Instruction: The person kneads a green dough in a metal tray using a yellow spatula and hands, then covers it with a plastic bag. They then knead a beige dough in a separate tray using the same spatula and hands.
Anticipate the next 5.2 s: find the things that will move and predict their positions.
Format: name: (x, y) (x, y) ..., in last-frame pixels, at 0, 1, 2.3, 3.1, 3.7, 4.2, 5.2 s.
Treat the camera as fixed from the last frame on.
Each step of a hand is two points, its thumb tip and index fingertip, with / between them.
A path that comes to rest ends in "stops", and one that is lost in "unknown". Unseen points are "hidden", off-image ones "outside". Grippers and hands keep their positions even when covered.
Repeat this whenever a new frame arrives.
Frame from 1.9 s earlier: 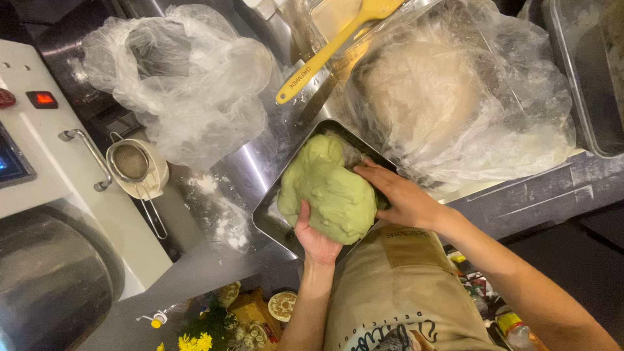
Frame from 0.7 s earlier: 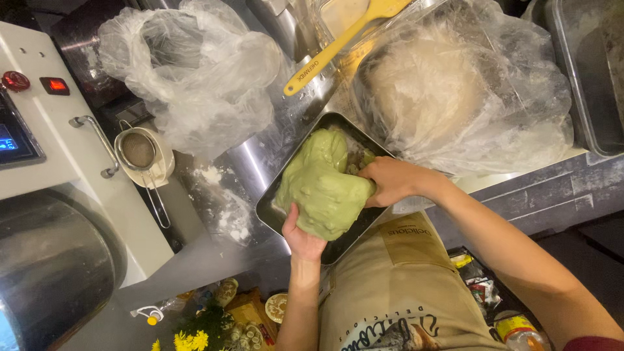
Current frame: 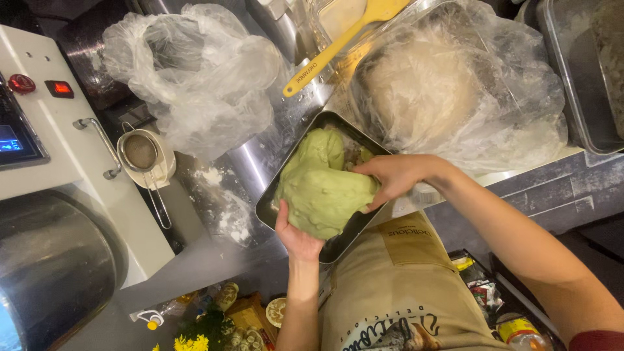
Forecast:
green dough: (324, 185) (317, 184) (316, 184) (314, 185) (314, 184) (285, 193) (319, 173)
left hand: (283, 200)/(303, 180) (278, 201)/(297, 183) (306, 212)/(308, 193) (328, 220)/(320, 194) (337, 216)/(318, 191) (267, 202)/(271, 185) (338, 230)/(337, 211)
right hand: (369, 212)/(350, 189) (336, 203)/(340, 189) (356, 205)/(349, 167) (324, 176)/(327, 187) (330, 188)/(320, 179) (284, 171)/(279, 170) (316, 255)/(294, 238)

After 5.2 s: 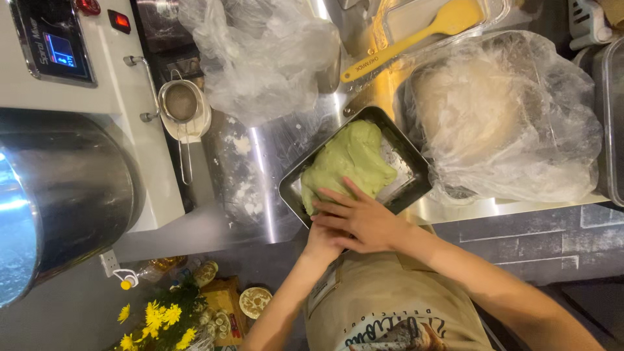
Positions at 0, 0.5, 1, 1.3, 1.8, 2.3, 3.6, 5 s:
green dough: (348, 166) (351, 170) (344, 169) (347, 170) (361, 190) (361, 190) (361, 190) (357, 177)
dark rectangular metal tray: (355, 177) (355, 177) (355, 177) (355, 177) (358, 191) (357, 197) (366, 180) (366, 180)
left hand: (350, 227)/(353, 208) (330, 235)/(324, 210) (358, 212)/(348, 176) (358, 216)/(354, 182) (331, 155)/(334, 143) (312, 206)/(309, 198) (437, 36)/(434, 29) (356, 208)/(331, 195)
right hand: (333, 241)/(315, 220) (354, 230)/(345, 200) (366, 193)/(364, 159) (367, 199)/(371, 164) (384, 219)/(386, 224) (403, 184)/(408, 184) (450, 11)/(449, 17) (389, 167)/(396, 147)

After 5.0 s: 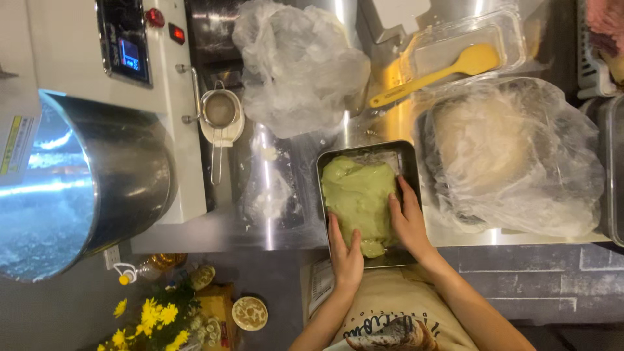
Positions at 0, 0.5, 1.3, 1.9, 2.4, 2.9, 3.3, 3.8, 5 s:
green dough: (361, 200) (357, 202) (346, 207) (359, 204) (358, 195) (367, 195) (366, 196) (372, 196) (384, 209)
left hand: (356, 230)/(333, 214) (363, 236)/(339, 216) (353, 224)/(332, 212) (348, 217)/(331, 207) (354, 214)/(338, 208) (358, 198)/(354, 204) (351, 190)/(360, 203) (348, 191)/(364, 197) (371, 246)/(367, 215)
right hand: (393, 196)/(401, 177) (326, 198)/(321, 167) (328, 193)/(324, 173) (339, 196)/(334, 183) (391, 203)/(401, 175) (388, 197)/(403, 189) (380, 204)/(388, 197) (397, 203)/(395, 202) (386, 255)/(386, 232)

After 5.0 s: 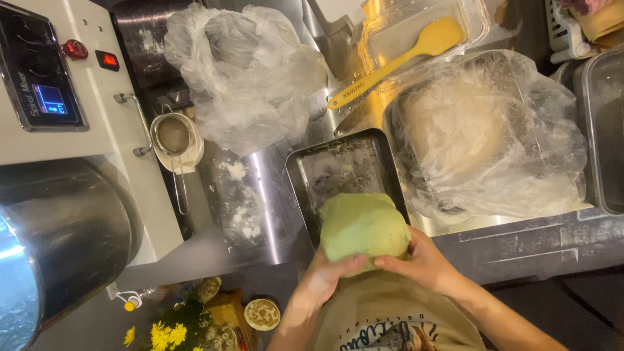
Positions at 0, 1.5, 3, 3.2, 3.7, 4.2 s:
green dough: (363, 229) (352, 212) (331, 249) (331, 249) (331, 248) (340, 243)
dark rectangular metal tray: (349, 197) (349, 197) (351, 216) (344, 233) stops
left hand: (360, 259)/(354, 222) (350, 193)/(349, 187) (288, 192)/(284, 197) (281, 241)/(279, 243) (319, 239)/(292, 217) (323, 236)/(315, 218)
right hand: (378, 262)/(376, 235) (365, 188)/(361, 187) (423, 224)/(429, 230) (410, 202)/(418, 203) (393, 225)/(393, 203) (387, 216)/(376, 199)

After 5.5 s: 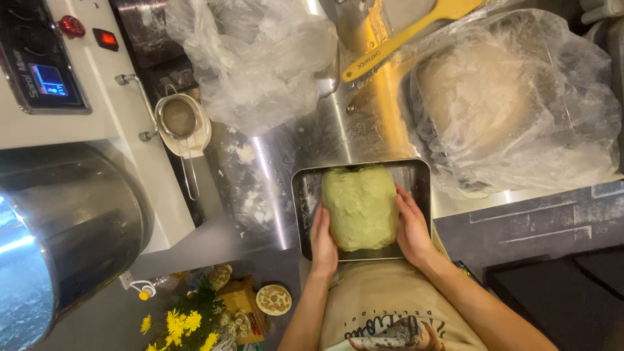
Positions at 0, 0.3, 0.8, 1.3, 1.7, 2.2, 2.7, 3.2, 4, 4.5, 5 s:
green dough: (360, 208) (360, 203) (363, 205) (359, 205) (362, 212) (368, 213) (375, 211) (371, 219) (378, 206) (375, 211) (364, 211)
left hand: (326, 212)/(323, 198) (337, 220)/(305, 200) (334, 199)/(344, 200) (336, 201)/(342, 201) (349, 204)/(355, 205) (370, 253)/(368, 222) (375, 255)/(368, 212) (371, 261)/(362, 224) (348, 216)/(341, 195) (371, 220)/(367, 171) (351, 204)/(341, 179)
right hand: (397, 200)/(393, 188) (398, 210)/(411, 188) (385, 189)/(372, 197) (371, 202)/(367, 206) (372, 197)/(359, 206) (374, 238)/(367, 217) (383, 242)/(375, 215) (380, 250)/(374, 225) (396, 230)/(422, 196) (376, 221)/(384, 168) (371, 206)/(384, 168)

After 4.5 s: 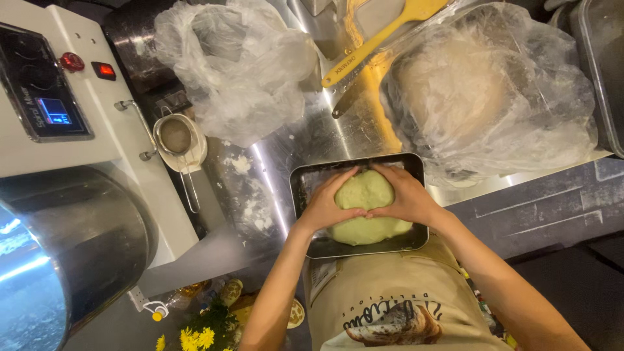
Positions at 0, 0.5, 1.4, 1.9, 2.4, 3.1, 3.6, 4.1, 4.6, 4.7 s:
green dough: (367, 207) (357, 208) (355, 202) (364, 216) stops
dark rectangular metal tray: (359, 206) (359, 206) (359, 206) (359, 206) (363, 234) (398, 280) stops
crumpled translucent plastic bag: (237, 70) (237, 70) (237, 70) (237, 70) (237, 70) (236, 252) (447, 258) (501, 247) (479, 333) outside
left hand: (364, 216)/(356, 170) (345, 203)/(333, 180) (349, 217)/(341, 187) (272, 226)/(270, 226) (228, 126)/(223, 105) outside outside (521, 340)/(513, 326) outside outside
right hand: (369, 218)/(372, 165) (363, 203)/(371, 164) (375, 218)/(377, 182) (436, 212)/(453, 192) (414, 258)/(431, 241) (492, 261)/(445, 207) (553, 327)/(544, 323) (472, 328)/(465, 317) outside/(601, 348) (532, 324)/(516, 314)

